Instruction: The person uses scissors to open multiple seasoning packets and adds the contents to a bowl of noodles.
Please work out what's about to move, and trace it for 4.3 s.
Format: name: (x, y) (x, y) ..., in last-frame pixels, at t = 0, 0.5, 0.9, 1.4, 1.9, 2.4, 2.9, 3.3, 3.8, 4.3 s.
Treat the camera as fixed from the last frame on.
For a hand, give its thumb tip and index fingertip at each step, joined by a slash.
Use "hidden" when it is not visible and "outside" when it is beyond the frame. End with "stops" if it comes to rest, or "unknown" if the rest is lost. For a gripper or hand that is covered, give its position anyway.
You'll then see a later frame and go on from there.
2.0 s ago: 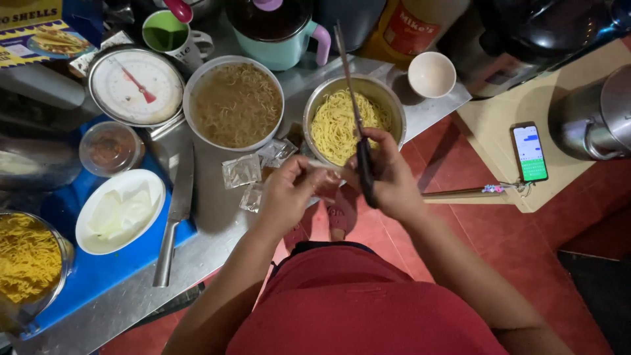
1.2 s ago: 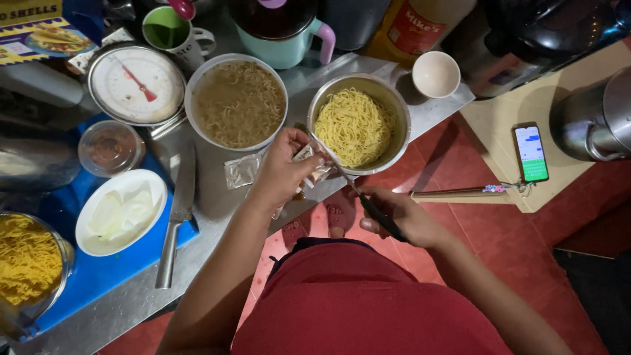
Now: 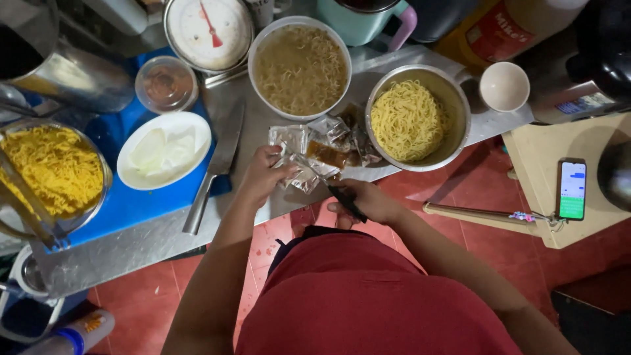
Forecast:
black-handled scissors: (327, 183) (442, 196) (481, 117) (464, 103) (460, 89) (471, 81) (460, 86) (461, 94) (467, 96) (461, 96)
small foil packet of chili flakes: (293, 165) (354, 131) (388, 125) (409, 137) (401, 134) (405, 117) (407, 117) (404, 125) (406, 127) (407, 121)
left hand: (294, 166)/(278, 151) (358, 109)/(354, 104) (384, 108)/(377, 103) (391, 124)/(386, 123) (411, 137)/(378, 128) (407, 132)/(389, 113) (406, 127)/(391, 115) (403, 135)/(384, 128) (406, 128)/(401, 137) (411, 120)/(403, 135)
right hand: (327, 212)/(328, 192) (421, 208)/(435, 184) (472, 157)/(491, 115) (470, 142)/(462, 101) (479, 119)/(465, 79) (494, 107)/(472, 72) (486, 114)/(464, 81) (486, 120)/(464, 89) (490, 122)/(468, 92) (483, 122)/(463, 92)

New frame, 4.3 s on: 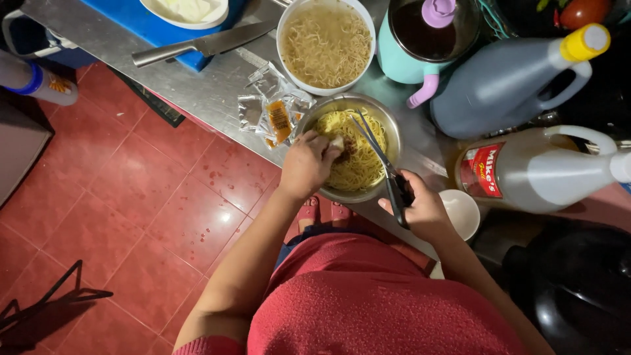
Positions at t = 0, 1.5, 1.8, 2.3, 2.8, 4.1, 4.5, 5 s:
black-handled scissors: (388, 171) (395, 173) (391, 170) (380, 134) (314, 159) (561, 231) (530, 201) (419, 150)
small foil packet of chili flakes: (334, 145) (247, 82) (234, 94) stops
silver foil seasoning powder packet: (266, 80) (266, 80) (236, 60) (326, 171) (317, 201) (407, 204) (399, 190) (353, 147)
left hand: (341, 151)/(326, 155) (261, 66)/(249, 65) (240, 62)/(234, 57) (316, 170)/(318, 173) (319, 202)/(313, 202) (455, 215)/(459, 215) (439, 189)/(431, 201) (361, 164)/(354, 153)
right hand: (378, 203)/(397, 173) (382, 206)/(403, 175) (377, 205)/(399, 174) (349, 170)/(378, 111) (336, 205)/(324, 149) (535, 292)/(576, 243) (500, 258)/(544, 207) (388, 193)/(424, 146)

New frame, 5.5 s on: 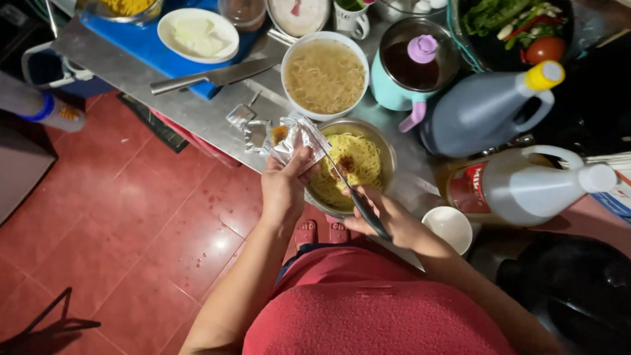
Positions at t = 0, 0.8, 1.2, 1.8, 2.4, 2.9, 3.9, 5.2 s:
black-handled scissors: (349, 189) (286, 129) (288, 128) (416, 184) (391, 147) (372, 131) (405, 149) (404, 174)
silver foil seasoning powder packet: (295, 143) (268, 138) (250, 127) (348, 160) (357, 164) (352, 167) stops
left hand: (306, 149)/(295, 150) (265, 123)/(259, 128) (256, 122)/(252, 126) (349, 155)/(337, 153) (360, 167)/(353, 156) (357, 178)/(360, 154) (343, 175)/(334, 179) (348, 174)/(341, 173)
right hand: (345, 223)/(347, 192) (281, 154)/(292, 147) (281, 146)/(292, 141) (413, 205)/(409, 194) (372, 182)/(388, 150) (361, 166)/(376, 133) (385, 177)/(401, 145) (386, 200)/(398, 171)

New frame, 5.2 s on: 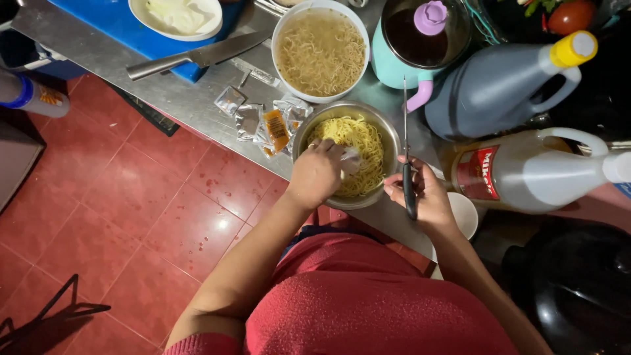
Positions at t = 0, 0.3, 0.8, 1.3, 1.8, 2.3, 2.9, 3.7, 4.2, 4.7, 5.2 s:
black-handled scissors: (406, 161) (406, 158) (408, 161) (412, 165) (394, 161) (351, 95) (436, 136) (398, 130) (393, 121) (353, 137) (348, 145)
silver foil seasoning powder packet: (348, 160) (344, 157) (342, 145) (234, 89) (227, 96) stops
silver foil seasoning powder packet: (249, 121) (249, 121) (249, 121) (249, 121) (247, 117) (292, 135) (428, 158) (368, 168) (358, 199) (338, 201) (337, 206)
left hand: (345, 162)/(338, 161) (339, 159)/(334, 154) (341, 154)/(340, 153) (241, 95)/(209, 96) (267, 126)/(233, 123) (293, 147)/(289, 138) (298, 194)/(296, 168) (319, 193)/(318, 175) (301, 187)/(303, 171) (345, 199)/(339, 186) (346, 200)/(339, 190)
right hand: (387, 189)/(400, 157) (386, 186)/(399, 155) (385, 189)/(400, 159) (387, 191)/(403, 162) (373, 191)/(386, 160) (328, 144)/(354, 91) (426, 176)/(439, 132) (379, 159)/(395, 114) (363, 182)/(372, 134) (344, 184)/(354, 134) (355, 185)/(355, 137)

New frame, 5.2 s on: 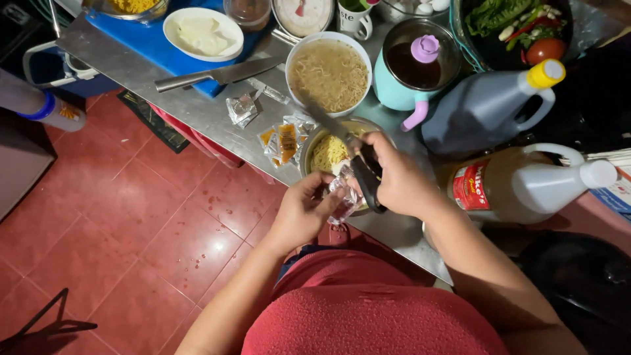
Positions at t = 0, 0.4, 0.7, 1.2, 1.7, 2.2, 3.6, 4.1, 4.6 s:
black-handled scissors: (352, 146) (400, 116) (371, 130) (383, 140) (330, 121) (335, 183) (312, 131) (398, 181) (394, 145)
silver foil seasoning powder packet: (341, 196) (377, 167) (362, 174) (355, 203) (313, 176) (264, 139) (236, 113) (352, 157) (365, 160)
left hand: (348, 195)/(343, 186) (308, 180)/(299, 156) (312, 179)/(306, 157) (308, 182)/(302, 165) (300, 176)/(307, 162) (264, 139)/(249, 137) (252, 122)/(240, 113) (361, 158)/(353, 147) (360, 164)/(360, 143)
right hand: (357, 182)/(358, 139) (405, 148)/(406, 116) (397, 162)/(386, 126) (374, 150)/(373, 133) (314, 163)/(327, 126) (329, 212)/(330, 186) (299, 141)/(305, 134) (390, 202)/(394, 185) (374, 180)/(396, 148)

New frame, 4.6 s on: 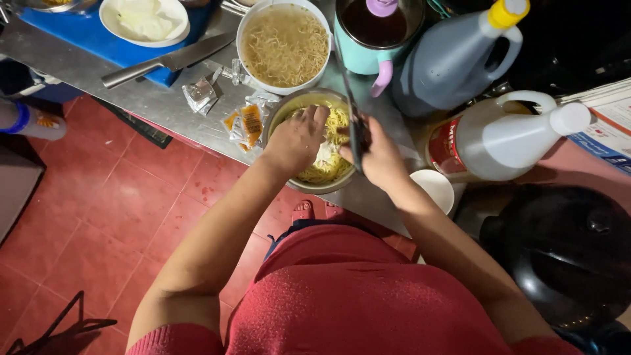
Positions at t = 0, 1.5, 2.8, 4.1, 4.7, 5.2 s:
black-handled scissors: (353, 113) (338, 97) (359, 125) (357, 126) (328, 98) (330, 96)
left hand: (323, 137)/(318, 116) (310, 137)/(316, 120) (313, 135)/(307, 131) (316, 142)/(306, 139) (311, 138)/(313, 133) (320, 146)/(318, 130)
right hand: (334, 153)/(357, 116) (321, 131)/(336, 96) (343, 160)/(361, 129) (342, 160)/(362, 130) (328, 140)/(338, 97) (325, 135)/(332, 94)

